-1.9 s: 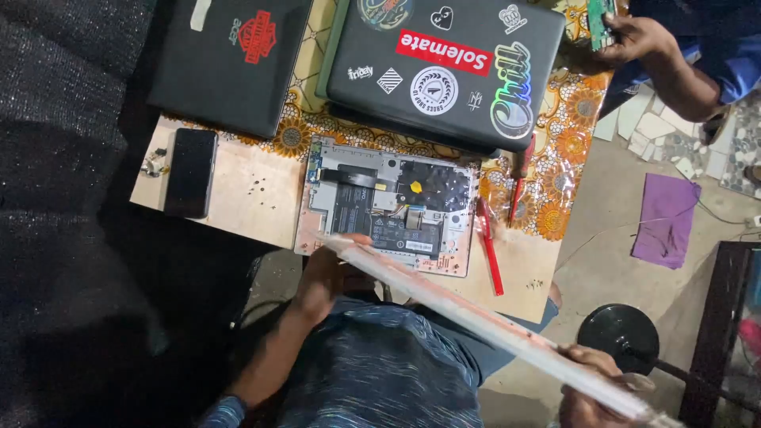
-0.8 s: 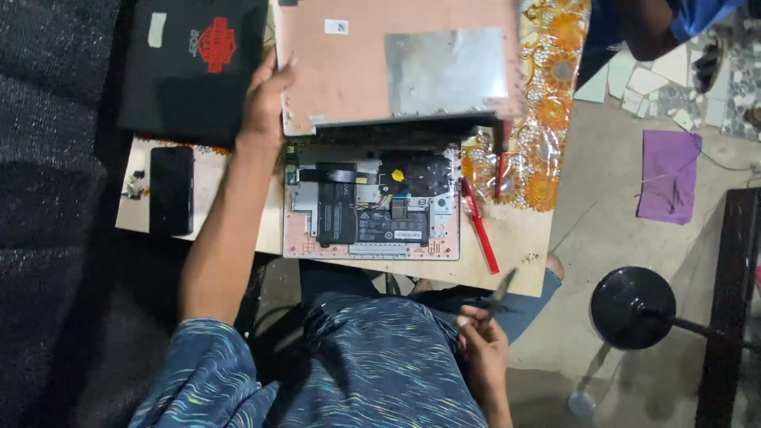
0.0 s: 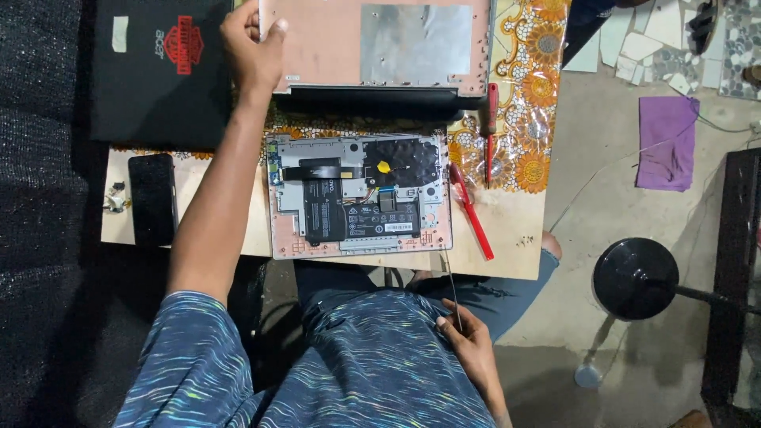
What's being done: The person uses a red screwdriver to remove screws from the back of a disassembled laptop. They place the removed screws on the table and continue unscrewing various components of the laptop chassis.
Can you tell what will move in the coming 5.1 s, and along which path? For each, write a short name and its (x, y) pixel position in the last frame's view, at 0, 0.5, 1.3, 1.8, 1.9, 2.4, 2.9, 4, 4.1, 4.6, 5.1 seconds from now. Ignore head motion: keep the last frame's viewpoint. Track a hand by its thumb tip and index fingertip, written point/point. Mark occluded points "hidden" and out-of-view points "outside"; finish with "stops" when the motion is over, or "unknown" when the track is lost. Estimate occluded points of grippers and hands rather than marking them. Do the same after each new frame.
pink laptop bottom cover: (373, 30) (432, 92) stops
silver table knife: (454, 302) (479, 268) (514, 198) stops
opened laptop chassis: (359, 194) (359, 194) (359, 194) (359, 194) (359, 194) (354, 187) (365, 197) (375, 196) stops
left hand: (284, 19)/(269, 13) (249, 70)/(243, 54) (270, 231)/(261, 216) (288, 230)/(269, 213) (288, 230)/(269, 212) (277, 239)/(270, 214) (286, 251)/(275, 219) (244, 219)/(243, 213) (242, 217)/(242, 213) (218, 226)/(222, 224) (225, 215)/(228, 215)
right hand: (440, 317)/(441, 301) (479, 295)/(488, 274) (515, 226)/(519, 209) (479, 224)/(483, 212) (469, 223)/(472, 210) (436, 235)/(445, 217) (441, 257)/(451, 239) (439, 266)/(444, 249) stops

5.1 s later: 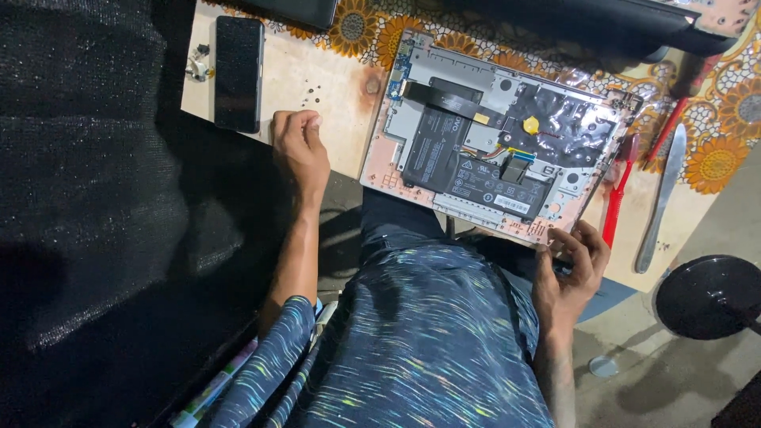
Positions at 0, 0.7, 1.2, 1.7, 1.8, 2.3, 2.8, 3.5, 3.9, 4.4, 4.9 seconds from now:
bunch of tiny screws: (312, 94) (312, 94) (312, 94) (312, 94) (312, 94) (314, 87) hidden hidden (303, 71) stops
left hand: (313, 116)/(317, 117) (280, 121)/(279, 112) (271, 128)/(271, 114) (301, 104)/(295, 86) (303, 102)/(296, 82) (324, 99)/(302, 73) (308, 79)/(311, 68) (306, 69)/(306, 60) (264, 77)/(241, 57) (267, 79)/(243, 56) (295, 84)/(287, 65)

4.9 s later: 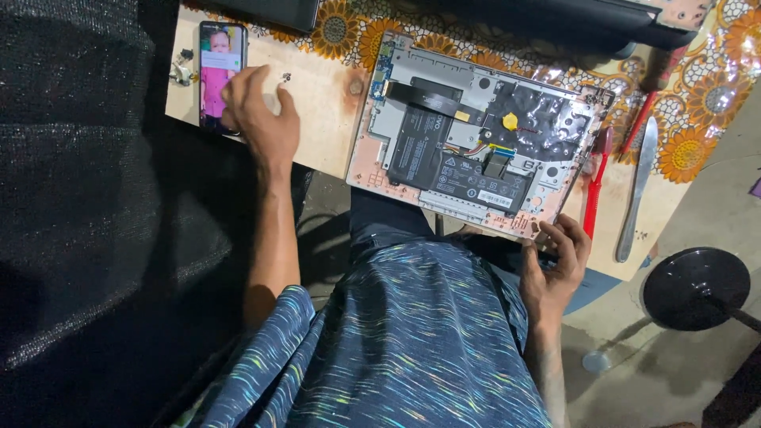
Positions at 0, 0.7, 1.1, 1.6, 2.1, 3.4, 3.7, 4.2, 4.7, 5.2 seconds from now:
red-handled screwdriver: (652, 93) (652, 93) (652, 93) (652, 93) (661, 75) (595, 235) (592, 237) (590, 237) (589, 234) (586, 228)
left hand: (280, 88)/(271, 70) (299, 80)/(297, 60) (288, 80)/(292, 65) (353, 118)/(355, 104) (377, 128)/(378, 114) (522, 220)/(531, 192) (523, 216)/(527, 197) (521, 214)/(521, 201) (522, 214)/(521, 201) (522, 216)/(526, 195)
right hand: (526, 240)/(541, 227) (527, 241)/(539, 227) (536, 239)/(546, 228) (651, 193)/(660, 183) (653, 107)/(661, 85) (575, 223)/(605, 220) (569, 224)/(600, 220) (568, 225)/(596, 220) (570, 223)/(596, 217) (565, 218)/(586, 210)

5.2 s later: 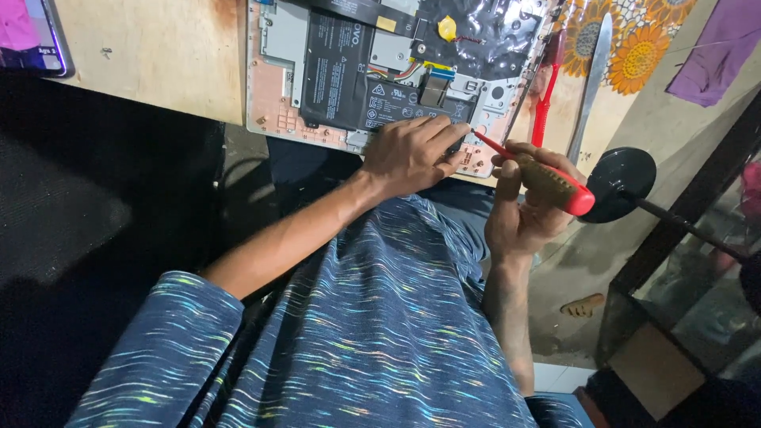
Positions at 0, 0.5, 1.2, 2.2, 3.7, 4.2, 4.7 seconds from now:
red-handled screwdriver: (535, 171) (505, 155) (517, 154) (527, 166) (541, 152) (525, 147) (530, 147)
left hand: (462, 153)/(466, 128) (476, 148)/(483, 128) (470, 141)/(482, 128) (446, 121)/(469, 106) (475, 135)/(474, 125) stops
right hand: (512, 160)/(536, 150) (489, 163)/(496, 138) (489, 171)/(544, 113) (493, 144)/(495, 156) (488, 137)/(490, 135) (476, 137)/(493, 125) (491, 135)/(497, 128)

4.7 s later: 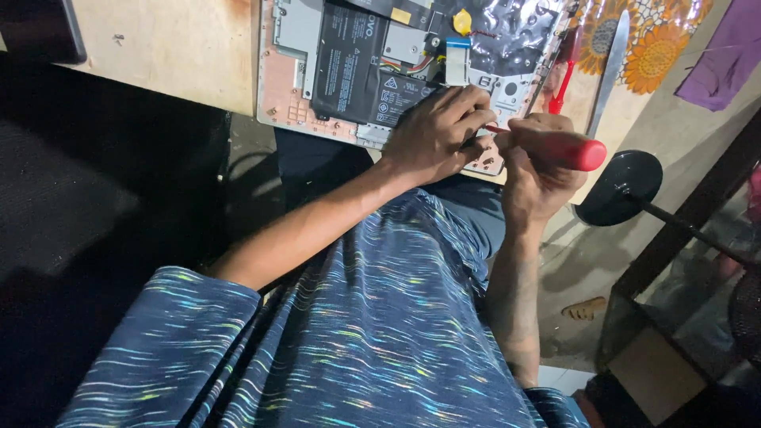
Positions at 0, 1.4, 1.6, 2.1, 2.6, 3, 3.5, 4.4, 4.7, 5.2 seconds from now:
red-handled screwdriver: (547, 144) (558, 150) (563, 159) (579, 154) (586, 105) (581, 99) (574, 112) (566, 80) stops
left hand: (491, 135)/(487, 123) (488, 131)/(485, 121) (494, 131)/(491, 122) (489, 124)/(483, 128) (488, 136)/(491, 125) (489, 148)/(485, 138) (489, 126)/(489, 116) (504, 99)/(508, 84) (500, 99)/(506, 77) (501, 106)/(507, 90)
right hand: (506, 131)/(513, 124) (502, 130)/(515, 118) (507, 135)/(521, 123) (519, 132)/(537, 118) (536, 95)/(540, 84) (534, 87)/(538, 75) (524, 93)/(530, 82) (550, 97)/(626, 36) (598, 97)/(618, 74) (559, 105)/(619, 79)

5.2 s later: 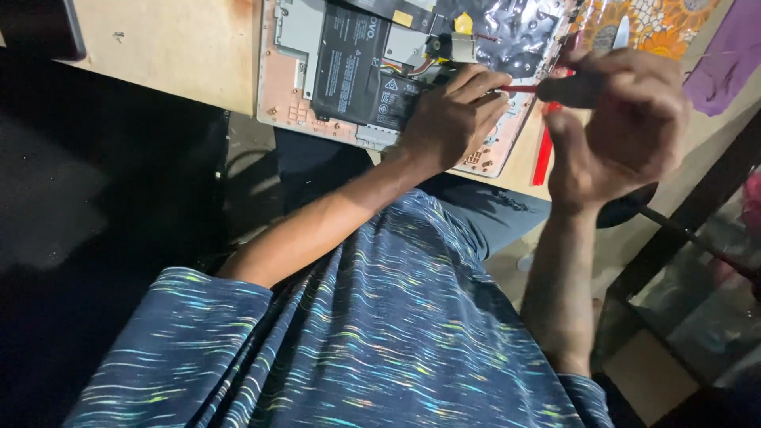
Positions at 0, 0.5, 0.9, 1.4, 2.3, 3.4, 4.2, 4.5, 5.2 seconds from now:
red-handled screwdriver: (564, 89) (571, 97) (578, 122) (586, 103) (584, 104) (575, 98) (549, 105) (569, 113) (587, 125)
left hand: (500, 109)/(506, 94) (467, 105)/(505, 104) (496, 114)/(492, 112) (497, 115)/(491, 112) (496, 115)/(490, 113) (495, 114)/(490, 114) (496, 119)/(491, 118) (497, 117)/(488, 115) (484, 96)/(496, 95)
right hand: (557, 112)/(615, 88) (531, 88)/(556, 74) (508, 87)/(527, 84) (500, 85)/(527, 76) (512, 83)/(524, 85) (520, 101)/(551, 69) (502, 100)/(516, 86) (511, 94)/(529, 87) (538, 103)/(546, 96)

